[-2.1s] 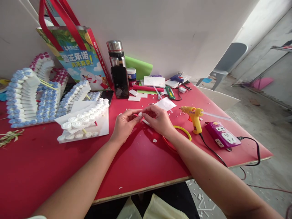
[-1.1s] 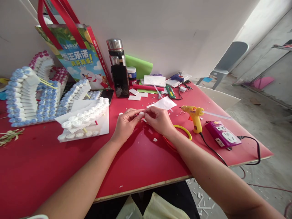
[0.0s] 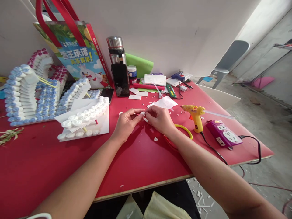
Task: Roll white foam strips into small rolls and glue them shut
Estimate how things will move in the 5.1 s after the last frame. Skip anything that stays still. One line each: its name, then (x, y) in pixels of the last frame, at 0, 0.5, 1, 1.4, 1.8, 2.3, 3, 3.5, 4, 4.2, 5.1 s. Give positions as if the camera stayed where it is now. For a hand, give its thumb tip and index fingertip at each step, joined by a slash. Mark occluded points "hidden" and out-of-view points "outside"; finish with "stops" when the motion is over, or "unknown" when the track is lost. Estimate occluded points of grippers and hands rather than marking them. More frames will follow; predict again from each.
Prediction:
small white foam roll: (143, 114) (141, 114) (137, 111) (136, 110) (138, 113) (139, 113) (140, 113) stops
scissors with red and yellow handles: (175, 134) (175, 134) (167, 132) (170, 130) (172, 129) (165, 130) (166, 131) (168, 130) (163, 131) (163, 131) (167, 127)
left hand: (145, 114)/(146, 110) (144, 115)/(144, 110) (138, 112)/(138, 110) (136, 112)/(136, 107) (139, 115)/(139, 110) (142, 115)/(140, 113) (143, 116)/(140, 114) (141, 115)/(141, 111) (143, 117)/(141, 109) (143, 117)/(141, 109) (143, 115)/(144, 110)
right hand: (147, 115)/(147, 117) (146, 112)/(146, 116) (176, 141)/(168, 128) (173, 134)/(169, 128) (164, 136)/(167, 124) (159, 137)/(162, 122) (161, 135)/(162, 124) (160, 133)/(165, 124) (157, 136)/(161, 120) (159, 134)/(161, 120) (165, 129)/(168, 122)

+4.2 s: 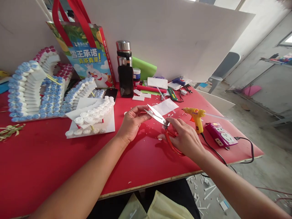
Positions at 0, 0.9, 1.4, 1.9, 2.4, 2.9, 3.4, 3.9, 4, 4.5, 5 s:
small white foam roll: (150, 112) (150, 114) (154, 116) (146, 114) (143, 115) (141, 117) (140, 117) hidden hidden hidden hidden
scissors with red and yellow handles: (169, 130) (171, 127) (178, 134) stops
thin white foam sheet: (166, 107) (166, 107) (166, 107) (166, 107) (166, 107) (166, 107) (162, 108) (163, 101) (158, 103) (155, 112) (152, 126)
left hand: (152, 116)/(149, 109) (151, 114)/(151, 110) (158, 118)/(156, 115) (148, 116)/(149, 111) (151, 117)/(154, 114) (142, 118)/(142, 117) (123, 99)/(127, 98) (143, 108)/(141, 104) (144, 109)/(140, 102) (145, 111)/(142, 101) (148, 115)/(146, 106)
right hand: (164, 133)/(166, 120) (169, 129)/(171, 123) (156, 118)/(157, 124) (147, 112)/(147, 121) (149, 114)/(154, 123) (161, 113)/(162, 118) (167, 109)/(164, 108) (166, 103)/(165, 105) (167, 103)/(166, 105) (169, 99)/(160, 104) (153, 117)/(154, 118)

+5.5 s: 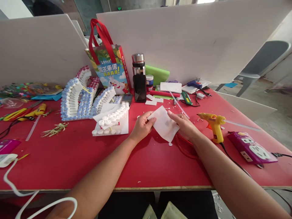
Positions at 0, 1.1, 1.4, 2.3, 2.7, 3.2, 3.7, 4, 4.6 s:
thin white foam sheet: (164, 123) (167, 127) (166, 123) (167, 125) (166, 126) (169, 127) (168, 132) (169, 131) (171, 130)
left hand: (158, 118)/(160, 114) (156, 115)/(158, 114) (154, 114)/(158, 112) (154, 115)/(156, 114) (150, 113)/(157, 113) (158, 117)/(160, 120) (160, 117)/(163, 121) (164, 123)/(164, 121) (159, 121)/(162, 119)
right hand: (168, 112)/(166, 124) (166, 120)/(161, 115) (168, 117)/(164, 111) (171, 116)/(167, 115) (171, 120)/(165, 119) (174, 117)/(168, 115) (162, 122)/(165, 125) (165, 119)/(169, 125) (166, 122)/(165, 121)

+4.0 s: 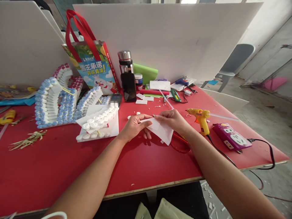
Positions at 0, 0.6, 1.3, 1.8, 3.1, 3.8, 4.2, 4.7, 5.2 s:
thin white foam sheet: (160, 130) (162, 128) (162, 126) (163, 128) (155, 116) (157, 131) (164, 132) (165, 130) (168, 131)
left hand: (154, 122)/(155, 120) (149, 120)/(153, 118) (148, 119)/(151, 116) (153, 122)/(155, 118) (146, 116)/(147, 114) (149, 120)/(149, 122) (148, 118)/(149, 119) (148, 119)/(150, 122) (147, 121)/(151, 123)
right hand: (155, 118)/(159, 124) (156, 120)/(155, 119) (163, 118)/(159, 118) (155, 122)/(156, 123) (168, 113)/(160, 111) (142, 120)/(146, 127) (147, 119)/(150, 128) (148, 118)/(149, 127) (148, 119)/(151, 127)

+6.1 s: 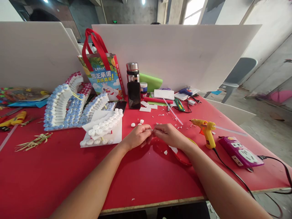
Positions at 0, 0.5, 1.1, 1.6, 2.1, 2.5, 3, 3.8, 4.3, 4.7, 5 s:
thin white foam sheet: (172, 147) (171, 145) (153, 130) (169, 146) (149, 127) (153, 126) (165, 146) (166, 143) (166, 143) (163, 144) (161, 139)
left hand: (154, 130)/(151, 137) (152, 132)/(150, 137) (152, 127)/(151, 135) (153, 130)/(148, 135) (150, 126)/(150, 133) (152, 125)/(151, 131) (150, 129)/(150, 133) (154, 127)/(157, 127) (155, 125)/(157, 125) stops
right hand: (156, 132)/(159, 137) (157, 130)/(157, 134) (156, 131)/(158, 134) (157, 131)/(159, 134) (155, 129)/(155, 132) (156, 127)/(156, 127) (155, 128)/(157, 132) (156, 126)/(156, 128) (154, 125)/(154, 128) (156, 127)/(156, 128) (156, 122)/(157, 126)

